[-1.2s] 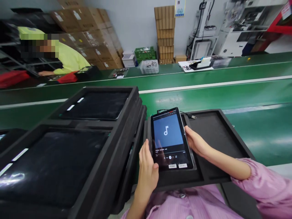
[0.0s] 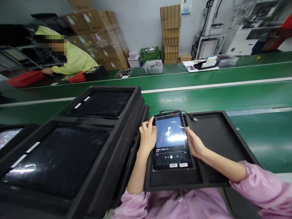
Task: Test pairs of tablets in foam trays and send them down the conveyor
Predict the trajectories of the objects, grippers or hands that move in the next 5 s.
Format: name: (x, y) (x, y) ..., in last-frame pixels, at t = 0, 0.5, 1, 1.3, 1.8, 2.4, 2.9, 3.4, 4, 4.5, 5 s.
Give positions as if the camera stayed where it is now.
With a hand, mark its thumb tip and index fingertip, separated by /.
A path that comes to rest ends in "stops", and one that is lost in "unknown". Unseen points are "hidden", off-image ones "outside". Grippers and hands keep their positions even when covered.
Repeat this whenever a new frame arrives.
left hand: (154, 125)/(152, 117) (155, 125)/(153, 117) (153, 160)/(157, 139) (157, 166)/(162, 144) (157, 167)/(162, 143) (155, 168)/(157, 139) (160, 169)/(167, 153) (155, 167)/(165, 153) (162, 178)/(170, 160) (154, 166)/(156, 139) (157, 159)/(151, 135)
right hand: (184, 125)/(173, 128) (185, 126)/(177, 128) (182, 142)/(184, 127) (181, 144)/(183, 128) (179, 144)/(183, 128) (182, 140)/(184, 128) (183, 140)/(184, 128) (183, 140)/(184, 128) (182, 140)/(183, 128) (183, 137)/(183, 129) (185, 129)/(178, 127)

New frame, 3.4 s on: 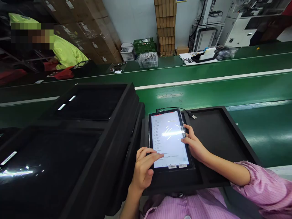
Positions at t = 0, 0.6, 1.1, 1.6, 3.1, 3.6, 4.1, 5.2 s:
tablet with protective film: (169, 139) (169, 139) (169, 140) (170, 140) (165, 154) (160, 151) (162, 149) (165, 156)
short black USB adapter cable: (177, 108) (177, 108) (177, 108) (177, 108) (177, 108) (177, 108) (177, 108) (242, 84)
left hand: (152, 172)/(163, 154) (161, 183)/(169, 161) (151, 171)/(153, 140) (155, 163)/(147, 136) (199, 133)/(196, 128) (197, 137)/(200, 130) (148, 154)/(156, 143) (141, 144)/(153, 141)
right hand: (181, 140)/(182, 127) (181, 140)/(182, 127) (182, 137)/(181, 127) (184, 129)/(177, 126) (190, 138)/(178, 139) (185, 138)/(177, 137) (192, 126)/(179, 122) (287, 28)/(262, 53)

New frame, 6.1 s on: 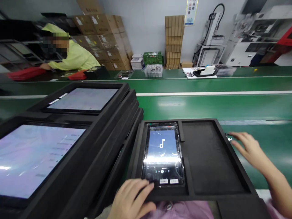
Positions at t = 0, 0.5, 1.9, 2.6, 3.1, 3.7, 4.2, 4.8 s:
tablet with protective film: (163, 153) (163, 139) (165, 103) (172, 103) (240, 101) stops
black foam tray: (185, 157) (181, 138) (179, 104) (186, 104) (245, 105) stops
left hand: (154, 200)/(154, 184) (148, 170)/(146, 166) (136, 162)/(139, 153) (137, 159)/(138, 150) (169, 130)/(172, 129) (170, 132)/(169, 129) (163, 129)/(160, 131) (163, 126)/(159, 128)
right hand: (230, 142)/(226, 138) (212, 163)/(212, 158) (175, 116)/(175, 113) (187, 111)/(185, 107) (213, 138)/(208, 132) (212, 139)/(204, 134) (205, 126)/(200, 127) (201, 123)/(202, 126)

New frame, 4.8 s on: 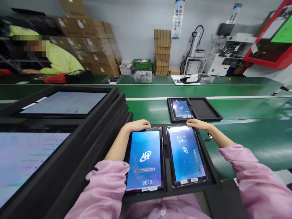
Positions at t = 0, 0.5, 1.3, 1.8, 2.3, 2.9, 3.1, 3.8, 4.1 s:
tablet with protective film: (145, 159) (146, 153) (148, 142) stops
tablet with protective film: (186, 155) (186, 145) stops
short black USB adapter cable: (227, 140) (227, 140) (227, 140) (227, 140) (227, 140) (227, 140) (227, 140) (227, 140) (214, 131)
short black USB adapter cable: (208, 138) (208, 138) (206, 142) (212, 125) (179, 117) stops
left hand: (152, 128)/(148, 131) (151, 123)/(148, 121) (142, 145)/(148, 140) (146, 153)/(145, 142) (151, 146)/(152, 136) (177, 171)/(178, 161) (175, 166)/(178, 159) (173, 165)/(176, 159) (177, 167)/(179, 161)
right hand: (186, 124)/(188, 127) (184, 135)/(179, 130) (208, 156)/(207, 154) (208, 129)/(208, 129) (175, 116)/(178, 116) (172, 119)/(176, 120) (171, 120)/(177, 119) (186, 120)/(187, 120) (212, 134)/(210, 132)

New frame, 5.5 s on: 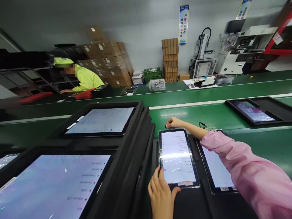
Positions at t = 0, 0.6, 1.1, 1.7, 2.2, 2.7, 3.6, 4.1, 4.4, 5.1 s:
short black USB adapter cable: (169, 127) (170, 128) (169, 129) (180, 127) stops
left hand: (171, 182)/(162, 169) (170, 182)/(162, 169) (170, 182)/(162, 167) (180, 142)/(175, 131) (176, 143)/(170, 131) (172, 162)/(169, 151) (184, 148)/(179, 134) (174, 146)/(173, 138) (173, 145)/(173, 141) (172, 145)/(173, 142)
right hand: (164, 129)/(167, 128) (164, 128)/(167, 129) (162, 132)/(167, 131) (222, 141)/(217, 133) (217, 163)/(209, 153) (227, 163)/(224, 145) (214, 161)/(209, 147) (228, 157)/(227, 146) (232, 155)/(228, 146) (222, 136)/(219, 137)

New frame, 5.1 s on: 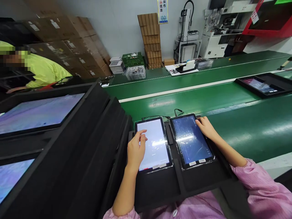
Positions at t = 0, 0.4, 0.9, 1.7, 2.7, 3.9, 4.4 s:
right hand: (195, 120)/(193, 121) (196, 128)/(195, 121) (189, 122)/(186, 117) (204, 125)/(201, 120) (202, 135)/(198, 131) (194, 143)/(189, 137) (196, 146)/(192, 134)

